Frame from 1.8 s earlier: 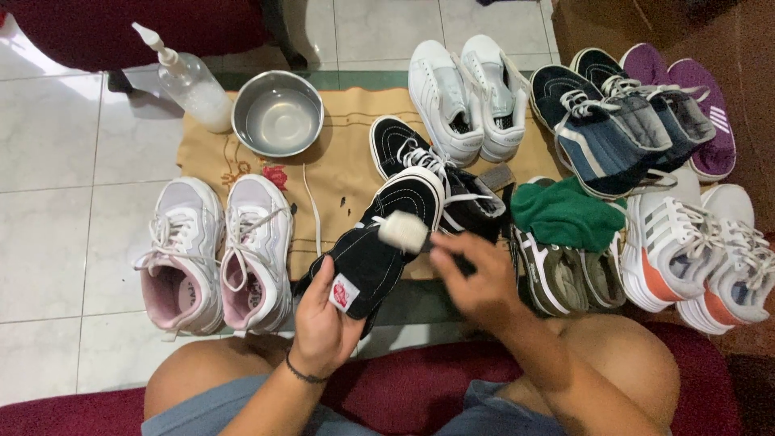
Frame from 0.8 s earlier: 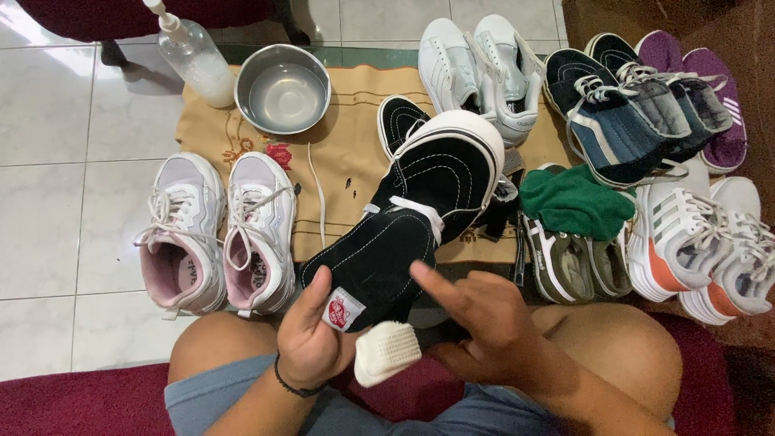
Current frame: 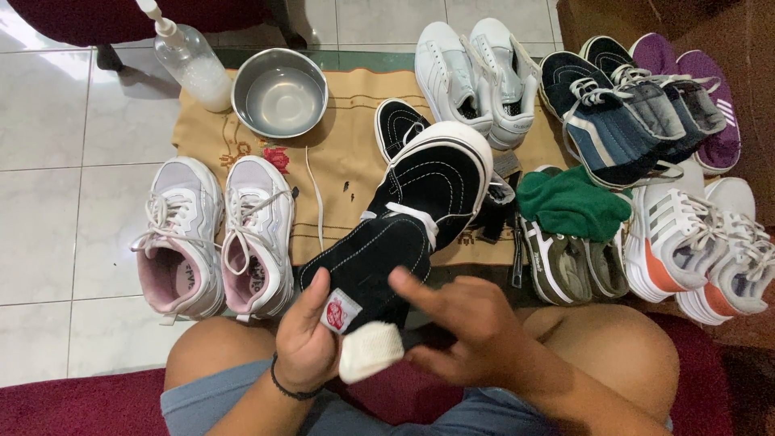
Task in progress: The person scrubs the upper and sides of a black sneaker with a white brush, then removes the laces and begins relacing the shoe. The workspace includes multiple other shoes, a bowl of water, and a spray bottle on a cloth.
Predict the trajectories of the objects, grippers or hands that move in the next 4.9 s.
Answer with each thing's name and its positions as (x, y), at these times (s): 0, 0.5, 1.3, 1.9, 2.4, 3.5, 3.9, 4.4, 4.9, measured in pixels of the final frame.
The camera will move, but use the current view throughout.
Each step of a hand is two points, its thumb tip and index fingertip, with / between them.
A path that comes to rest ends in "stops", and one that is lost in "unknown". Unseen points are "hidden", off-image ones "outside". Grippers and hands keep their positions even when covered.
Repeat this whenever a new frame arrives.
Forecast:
black high-top sneaker: (402, 224) (371, 245) (373, 255) (367, 255) (363, 255) (365, 267) (362, 235) (368, 221) (365, 226)
white brush with black handle: (375, 350) (513, 151) (510, 162) (506, 166) stops
white shoelace: (411, 216) (386, 225) (387, 242) (384, 242) (381, 239) (396, 266) (393, 261) (381, 253) (368, 257)
left hand: (330, 292)/(341, 269) (351, 230)/(369, 237) (348, 256)/(344, 225) (361, 263)/(347, 239) (355, 260)/(331, 252) (358, 248)/(348, 221) (341, 228)/(323, 219) (356, 245)/(350, 244) (341, 234)/(331, 236)
right hand: (403, 350)/(399, 276) (523, 177)/(528, 164) (502, 170)/(509, 178) (497, 172)/(522, 167) (408, 233)/(391, 203) (403, 301)/(411, 243) (394, 282)/(411, 232) (374, 269)/(404, 242) (402, 233)/(398, 233)

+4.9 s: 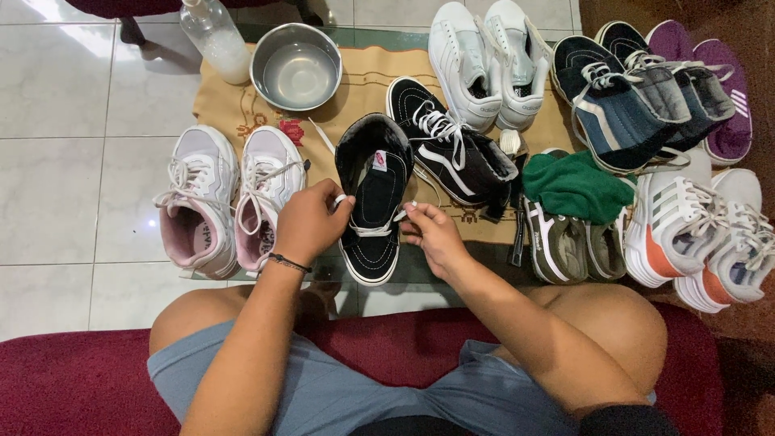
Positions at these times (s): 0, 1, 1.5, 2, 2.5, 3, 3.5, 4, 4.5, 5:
black high-top sneaker: (373, 197) (366, 197) (368, 198) (369, 200) (370, 200) (361, 193) (342, 172) (368, 187) stops
white shoelace: (374, 228) (364, 230) (365, 229) (366, 229) (371, 230) (371, 222) (417, 185) (486, 210) (399, 214) (372, 213)
left hand: (349, 202)/(340, 204) (342, 188)/(338, 173) (343, 202)/(322, 202) (334, 210)/(326, 210) (381, 194)/(352, 153) (361, 183)/(340, 154) (331, 164)/(310, 131) (362, 180)/(352, 151) (336, 206)/(337, 196) (328, 201)/(323, 205)
right hand: (408, 208)/(404, 208) (417, 206)/(409, 213) (400, 221)/(399, 228) (403, 228)/(410, 228) (399, 234)/(393, 229) (416, 224)/(406, 198) (483, 176)/(541, 130) (734, 156)/(745, 132) (485, 206)/(493, 185) (401, 210)/(399, 198)

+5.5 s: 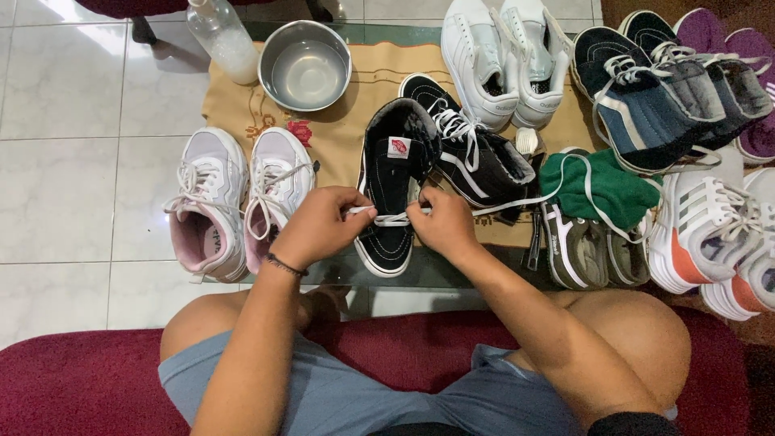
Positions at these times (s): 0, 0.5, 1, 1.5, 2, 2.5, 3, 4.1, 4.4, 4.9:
black high-top sneaker: (392, 187) (393, 193) (399, 220) (397, 248) (393, 237) (387, 229) (389, 230) (393, 231) (390, 237) (384, 234)
white shoelace: (391, 218) (394, 221) (426, 240) (511, 204) (409, 212) (386, 201) (391, 202) (413, 210) (417, 213) (436, 231)
left hand: (367, 212)/(369, 210) (337, 197)/(311, 204) (374, 211)/(352, 168) (388, 265)/(378, 211) (348, 237)/(345, 227) (392, 281)/(409, 234) (401, 265)/(405, 253) (394, 252)/(393, 240) (380, 234)/(380, 228) (357, 214)/(360, 209)
right hand: (412, 205)/(422, 210) (432, 201)/(437, 210) (435, 210)/(434, 211) (401, 217)/(393, 211) (410, 245)/(428, 256) (423, 242)/(409, 213) (422, 226)/(419, 221) (441, 224)/(441, 240) (443, 236)/(437, 235) (488, 272)/(456, 229)

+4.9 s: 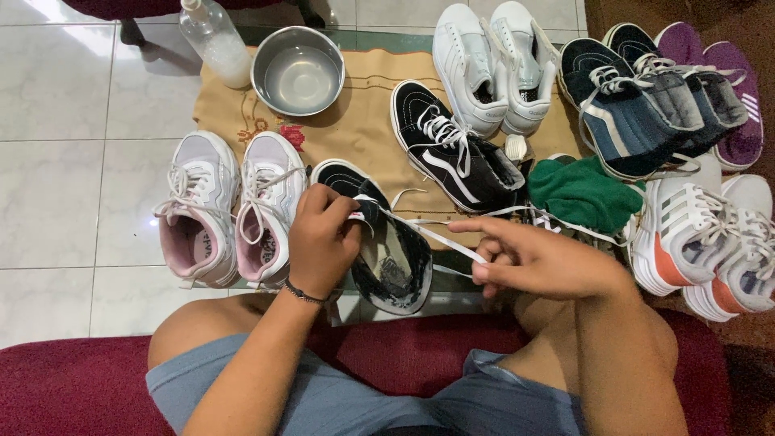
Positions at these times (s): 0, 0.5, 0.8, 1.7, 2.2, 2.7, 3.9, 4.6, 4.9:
black high-top sneaker: (378, 237) (383, 230) (392, 228) (409, 234) (410, 235) (412, 233) (403, 233) stops
white shoelace: (430, 234) (455, 225) (470, 200) (504, 285) (490, 290) hidden (403, 203) stops
left hand: (351, 217)/(355, 212) (351, 214)/(360, 200) (370, 229)/(376, 213) (409, 272)/(416, 253) (417, 264)/(424, 254) (410, 260)/(406, 254) (380, 217)/(374, 225) stops
right hand: (481, 275)/(449, 232) (510, 289)/(468, 222) (537, 262)/(511, 189) (632, 429)/(603, 388) outside/(542, 435) unknown

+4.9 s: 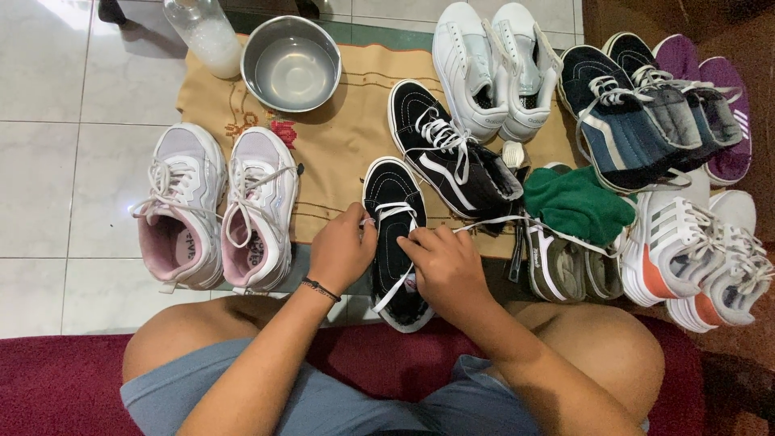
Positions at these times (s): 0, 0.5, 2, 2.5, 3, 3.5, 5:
black high-top sneaker: (396, 242) (400, 241) (402, 236) (402, 246) (411, 248) (406, 249) (415, 243)
white shoelace: (395, 213) (397, 213) (401, 217) (401, 217) (401, 217) (382, 225) (362, 227)
left hand: (368, 223)/(365, 225) (381, 235)/(364, 213) (401, 275)/(400, 265) (411, 269)/(401, 278) (406, 262)/(407, 270) (362, 248)/(361, 231) (332, 264)/(304, 270)
right hand: (416, 257)/(400, 244) (425, 254)/(432, 224) (425, 257)/(439, 257) (422, 262)/(431, 237) (430, 305)/(414, 236) (432, 272)/(407, 249) (419, 310)/(400, 282)

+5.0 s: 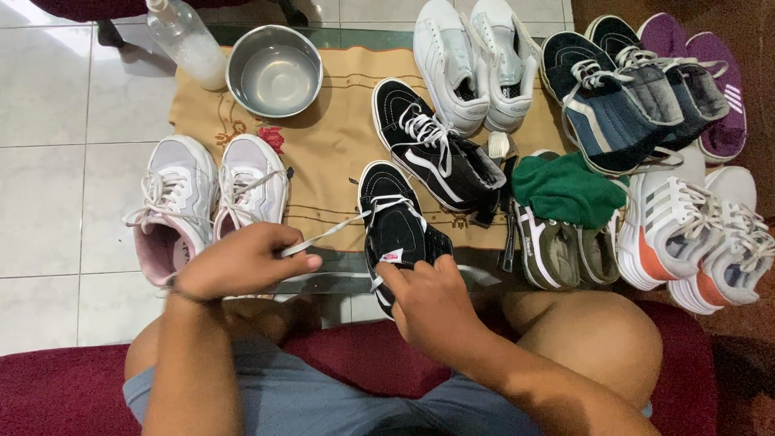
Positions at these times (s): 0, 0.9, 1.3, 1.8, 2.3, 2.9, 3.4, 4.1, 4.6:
white shoelace: (345, 224) (339, 232) (375, 217) (373, 250) (409, 244) (466, 222) (406, 219) (392, 222) (393, 220)
left hand: (316, 261)/(291, 268) (267, 205)/(271, 221) (350, 237)/(351, 225) (368, 291)/(374, 283) (368, 244)/(367, 222) (372, 240)/(363, 245) (364, 234)/(355, 235) (369, 238)/(361, 243) (368, 228)/(363, 240)
right hand: (406, 303)/(385, 276) (420, 238)/(434, 260) (435, 238)/(444, 265) (398, 286)/(385, 260) (452, 225)/(445, 232) (773, 189)/(753, 197) (635, 229)/(648, 190) (423, 232)/(431, 240) (428, 237)/(425, 226)

